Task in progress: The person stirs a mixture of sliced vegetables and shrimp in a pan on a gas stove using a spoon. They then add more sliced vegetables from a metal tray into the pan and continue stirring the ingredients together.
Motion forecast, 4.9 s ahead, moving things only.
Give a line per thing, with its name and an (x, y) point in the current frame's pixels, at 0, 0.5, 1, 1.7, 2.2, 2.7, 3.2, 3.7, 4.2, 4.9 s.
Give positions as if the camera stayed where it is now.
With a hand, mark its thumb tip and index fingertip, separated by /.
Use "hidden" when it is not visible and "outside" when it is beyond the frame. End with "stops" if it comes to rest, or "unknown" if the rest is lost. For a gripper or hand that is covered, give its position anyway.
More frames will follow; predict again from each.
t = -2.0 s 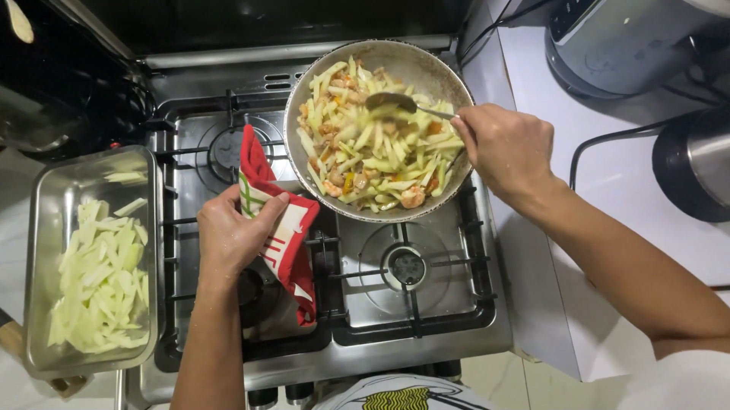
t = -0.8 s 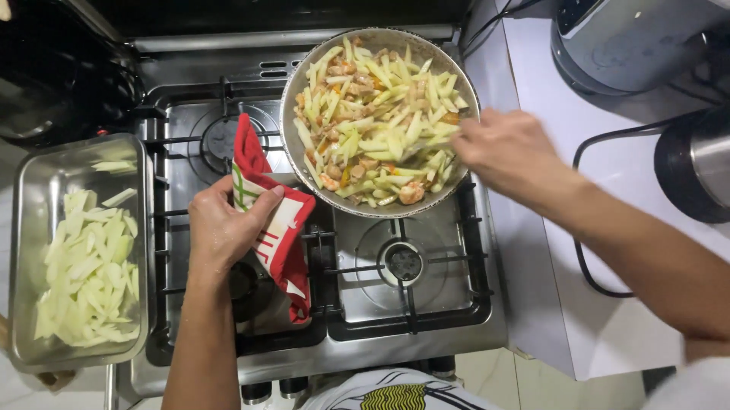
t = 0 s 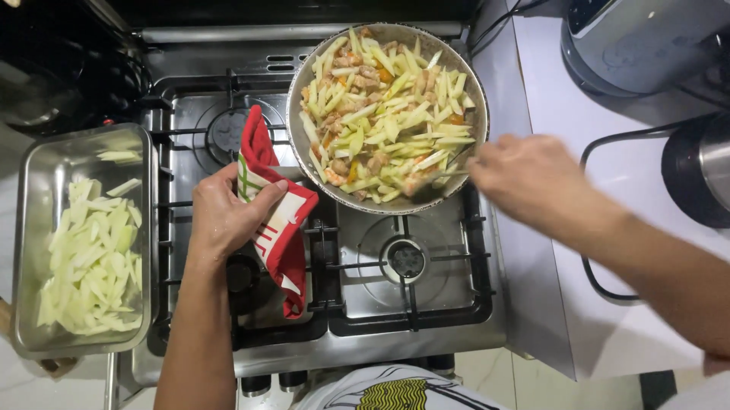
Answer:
metal spoon: (443, 175) (421, 142) (354, 182) (405, 140) (394, 162) (422, 94) (405, 118) (473, 118) (430, 103) (429, 54)
right hand: (499, 173)/(488, 170) (459, 148)/(462, 149) (389, 203)/(377, 192) (444, 155)/(449, 150) (416, 164)/(411, 167) (455, 109)/(461, 100) (429, 134)/(432, 143) (500, 120)/(501, 120) (453, 116)/(459, 110) (416, 39)/(420, 37)

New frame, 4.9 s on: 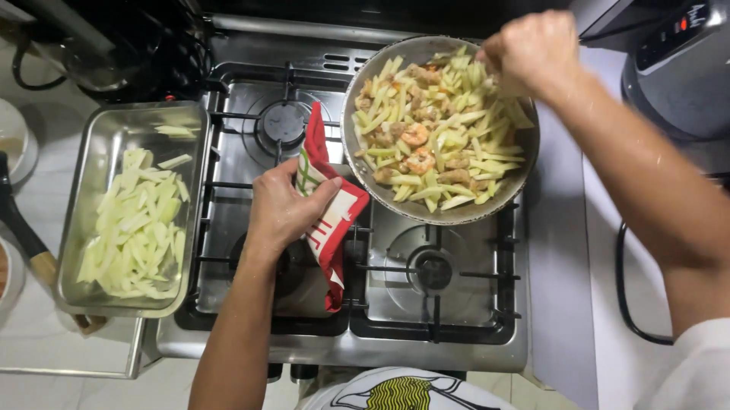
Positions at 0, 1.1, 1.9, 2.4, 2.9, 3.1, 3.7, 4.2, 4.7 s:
metal spoon: (493, 75) (497, 98) (459, 115) (528, 96) (486, 126) (494, 129) (468, 160) (496, 130) (490, 180)
right hand: (483, 59)/(486, 58) (504, 104)/(509, 108) (494, 127)/(495, 134) (566, 102)/(556, 112) (489, 133)/(491, 139) (505, 136)/(505, 143) (513, 177)/(515, 168) (513, 155)/(537, 142) (516, 177)/(528, 189)

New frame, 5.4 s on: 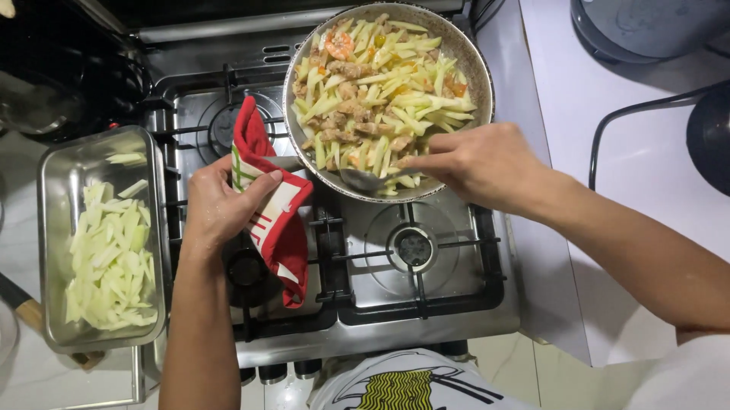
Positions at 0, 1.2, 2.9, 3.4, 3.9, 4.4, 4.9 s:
metal spoon: (386, 178) (454, 104) (492, 152) stops
red and white pot holder: (273, 203) (274, 198) (664, 231) stops
rectangular metal tray: (103, 238) (103, 238) (103, 238) (77, 246) (50, 270) (112, 186) (212, 111)
batch of raw pale green vegetable slices: (111, 256) (111, 256) (111, 256) (91, 255) (42, 279) (50, 209) (228, 104)
left hand: (286, 179)/(271, 177) (276, 176)/(268, 174) (235, 313)/(235, 295) (126, 310)/(129, 288) (84, 365)/(103, 344) (48, 283)/(58, 283) (156, 161)/(152, 161)
right hand: (428, 164)/(413, 168) (479, 114)/(479, 109) unknown

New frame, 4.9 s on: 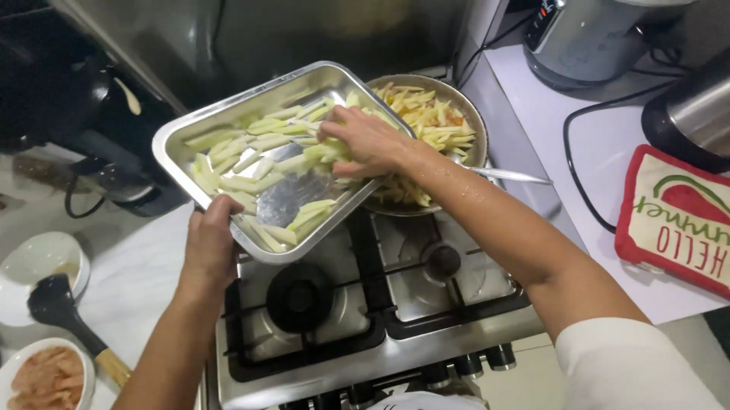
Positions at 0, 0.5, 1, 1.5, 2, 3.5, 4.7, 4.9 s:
rectangular metal tray: (283, 159) (282, 128) (250, 136) (299, 143) (282, 131) (258, 122) (225, 110) (230, 105)
batch of raw pale green vegetable slices: (285, 159) (293, 128) (258, 133) (339, 126) (334, 113) (353, 103) (399, 146) (401, 146)
left hand: (245, 198)/(231, 207) (250, 155)/(234, 169) (193, 164)/(198, 179) (238, 170)/(233, 182) (235, 156)/(223, 171) (202, 137)/(195, 153) (170, 125)/(154, 146) (166, 116)/(160, 140)
right hand: (338, 168)/(321, 142) (378, 132)/(365, 118) (388, 123)/(386, 90) (204, 127)/(201, 124) (254, 179)/(253, 193) (277, 176)/(243, 99) (390, 117)/(394, 118) (353, 132)/(341, 124)

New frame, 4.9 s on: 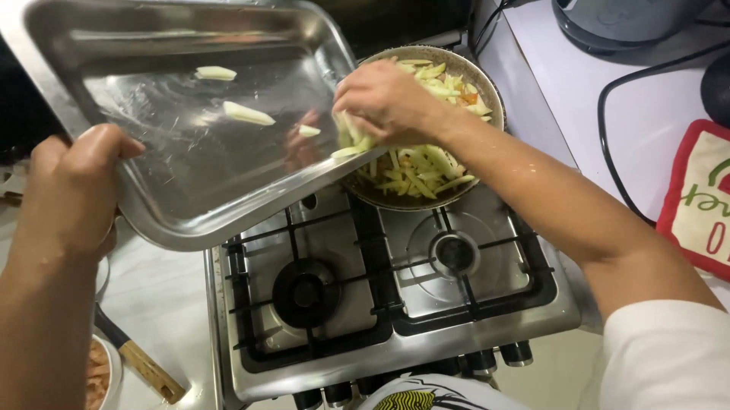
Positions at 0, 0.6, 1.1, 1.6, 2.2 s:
rectangular metal tray: (200, 114) (192, 118) (244, 133) (207, 142) (206, 145)
batch of raw pale green vegetable slices: (399, 142) (412, 131) (440, 106) stops
left hand: (125, 136)/(126, 161) (112, 140)/(96, 158) (158, 160)/(147, 173) (121, 179)/(111, 195) (121, 184)/(107, 216)
right hand: (350, 125)/(335, 117) (393, 110)/(409, 105) (263, 129)/(240, 107) (345, 135)/(343, 133) (359, 177)/(366, 169)

